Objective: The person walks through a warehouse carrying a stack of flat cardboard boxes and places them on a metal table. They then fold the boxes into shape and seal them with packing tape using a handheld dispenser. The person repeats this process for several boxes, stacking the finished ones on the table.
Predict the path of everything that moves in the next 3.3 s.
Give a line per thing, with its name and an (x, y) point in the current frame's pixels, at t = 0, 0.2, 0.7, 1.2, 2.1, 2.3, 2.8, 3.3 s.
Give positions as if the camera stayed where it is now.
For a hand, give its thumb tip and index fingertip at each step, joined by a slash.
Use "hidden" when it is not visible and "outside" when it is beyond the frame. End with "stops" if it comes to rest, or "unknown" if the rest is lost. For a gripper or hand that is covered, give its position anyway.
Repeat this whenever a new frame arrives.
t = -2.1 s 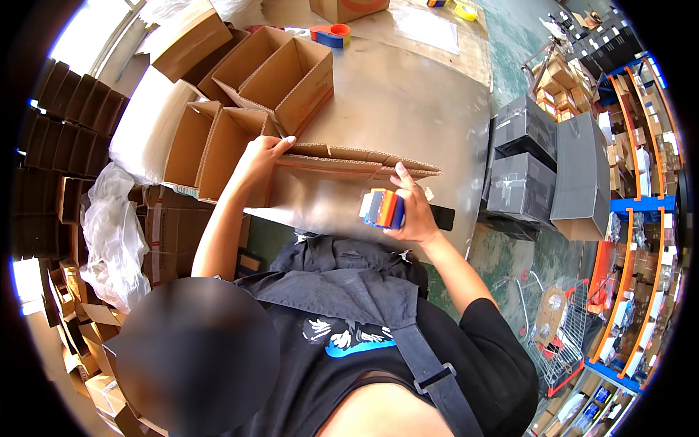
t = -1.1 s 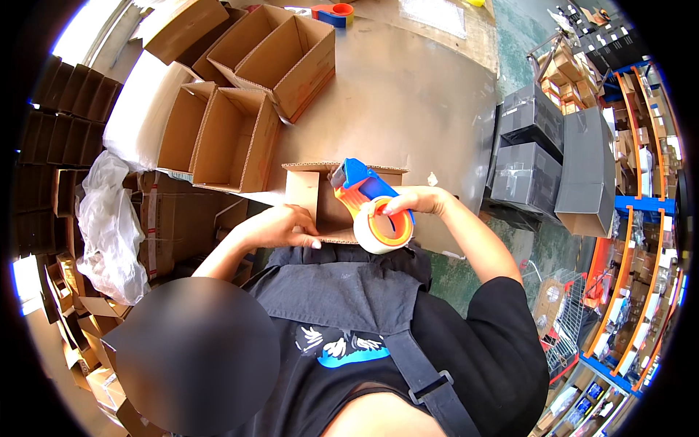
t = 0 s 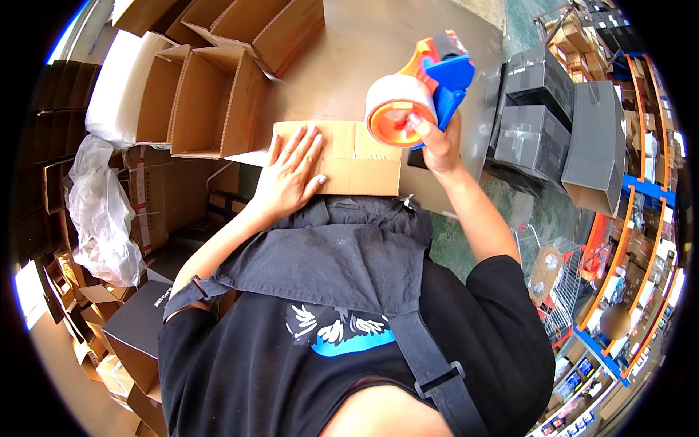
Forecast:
blue and orange tape dispenser: (418, 93) (372, 149) (355, 165) (335, 155) (376, 162) (460, 184) (430, 91) (425, 67)
brown cardboard box: (336, 158) (337, 161) (338, 154) (342, 150) (351, 156) (352, 158) (343, 155) (343, 148)
left hand: (323, 175)/(319, 137) (326, 181)/(320, 141) (312, 147)/(323, 155) (250, 135)/(251, 141) (295, 133)/(294, 133) (297, 132)/(302, 135) (290, 134)/(298, 139) (281, 110)/(313, 126)
right hand: (411, 123)/(414, 94) (387, 173)/(390, 127) (382, 182)/(353, 140) (359, 175)/(328, 143) (399, 181)/(376, 151) (476, 205)/(459, 178) (428, 120)/(428, 95) (402, 139)/(372, 136)

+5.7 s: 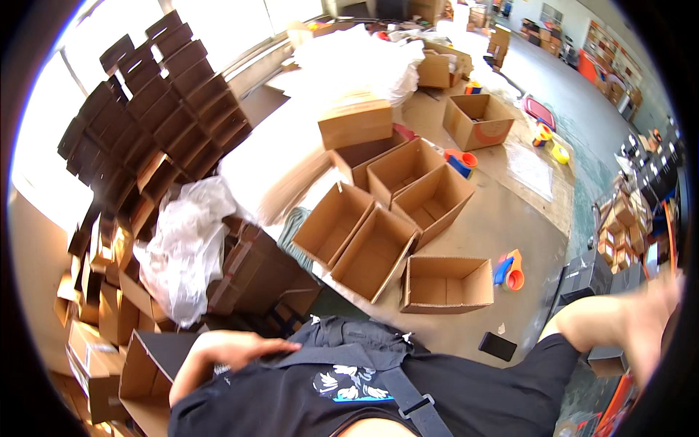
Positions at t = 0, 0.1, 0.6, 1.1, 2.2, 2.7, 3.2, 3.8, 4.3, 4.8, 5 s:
brown cardboard box: (447, 284) (447, 284) (441, 279) (425, 277) (401, 290) (371, 262) (384, 254) (403, 262) (309, 107) (144, 63) (128, 79)
brown cardboard box: (375, 253) (375, 253) (375, 253) (375, 253) (355, 262) (329, 223) (350, 219) (374, 229) (301, 85) (130, 44) (123, 50)
brown cardboard box: (333, 224) (333, 224) (333, 224) (333, 224) (333, 224) (309, 182) (325, 187) (352, 201) (294, 48) (151, 20) (113, 22)
brown cardboard box: (355, 120) (355, 120) (355, 120) (355, 120) (275, 150) (293, 155) (305, 160) (327, 169) outside hidden hidden
brown cardboard box: hidden hidden hidden hidden (319, 107) (319, 107) (319, 107) (345, 108) outside outside outside
brown cardboard box: (366, 156) (366, 156) (366, 156) (366, 156) (366, 156) (366, 156) (366, 156) (397, 142) outside outside outside
brown cardboard box: (404, 169) (404, 169) (404, 169) (404, 169) (404, 169) (404, 169) (404, 169) (418, 165) (383, 12) outside (164, 5)
brown cardboard box: (434, 203) (434, 203) (434, 203) (434, 203) (434, 203) (434, 203) (434, 203) (456, 198) (413, 52) (185, 15) (160, 28)
left hand: (263, 378)/(296, 346) (241, 393)/(273, 346) outside (319, 165)/(322, 156) (263, 162)/(265, 152) (289, 170)/(291, 164) (331, 165)/(344, 136) (363, 160)/(364, 162) outside outside outside
right hand: (630, 234)/(657, 185) (533, 210)/(543, 173) (427, 266)/(430, 244) (384, 276)/(397, 281) (382, 274)/(406, 246) (355, 233)/(385, 208) (381, 224)/(395, 190) (407, 214)/(417, 208) (368, 64)/(375, 65) (165, 16)/(168, 16) (146, 31)/(149, 31)

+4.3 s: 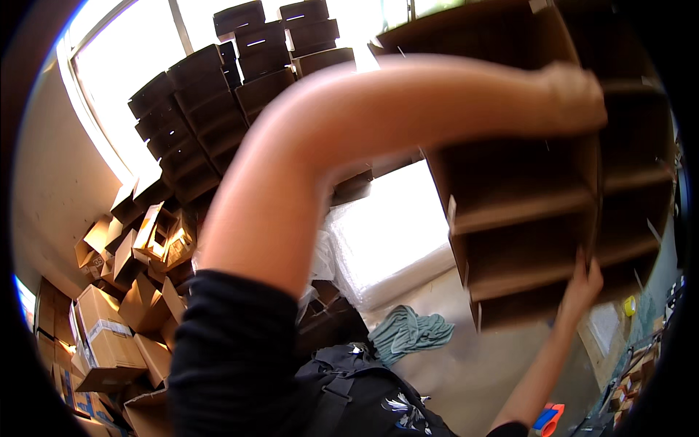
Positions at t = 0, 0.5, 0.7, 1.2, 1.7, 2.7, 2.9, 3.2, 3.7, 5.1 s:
brown cardboard box: (530, 300) (294, 65) (262, 75) (248, 63) (254, 53) (262, 67) (266, 69) (263, 70) hidden hidden
brown cardboard box: (524, 251) (275, 25) (261, 28) (253, 15) (246, 14) (251, 35) (256, 36) (251, 40) hidden hidden
brown cardboard box: (513, 169) (328, 6) outside outside outside (236, 12) (240, 11) hidden hidden hidden
brown cardboard box: (606, 38) outside outside outside hidden hidden hidden hidden hidden hidden
brown cardboard box: (633, 131) outside outside outside outside outside outside hidden hidden hidden
brown cardboard box: (631, 219) outside outside outside outside (306, 14) (312, 13) hidden hidden hidden
brown cardboard box: (625, 273) (379, 28) (331, 26) (310, 24) (312, 20) (313, 39) (319, 39) (317, 40) hidden hidden
left hand: (577, 114)/(572, 112) outside outside outside outside (186, 152)/(187, 139) (192, 154)/(193, 140) (198, 152)/(202, 137) (258, 212)/(269, 198) outside
right hand: (582, 249)/(583, 248) (336, 11)/(339, 13) (301, 18)/(303, 20) (282, 13)/(281, 14) (289, 5)/(297, 4) (281, 30)/(281, 31) (284, 30)/(286, 31) (271, 35)/(283, 29) (380, 187)/(386, 174) outside

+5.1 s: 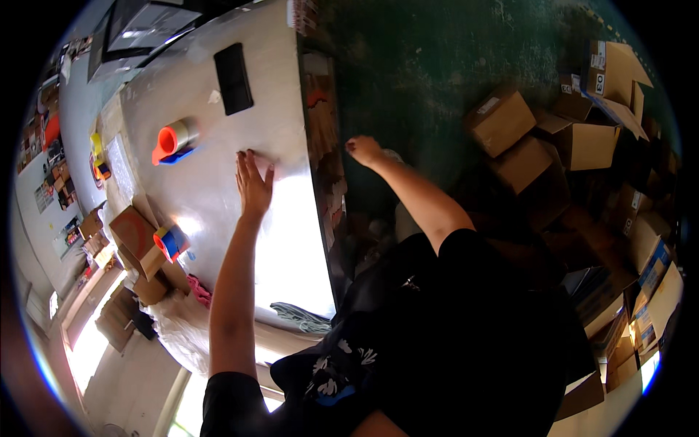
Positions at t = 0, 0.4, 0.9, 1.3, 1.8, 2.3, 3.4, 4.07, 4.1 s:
strapped bundle of flat cardboard boxes: (320, 115) (320, 115) (325, 106) (326, 108) (328, 110) (333, 128) stops
right hand: (347, 148)/(348, 145) (309, 146)/(310, 141) (302, 116)/(312, 104) (304, 110)/(309, 92) (304, 109)/(319, 81) (330, 106)/(347, 83) (353, 113)/(363, 87) (359, 116)/(362, 92) (360, 115)/(363, 92)

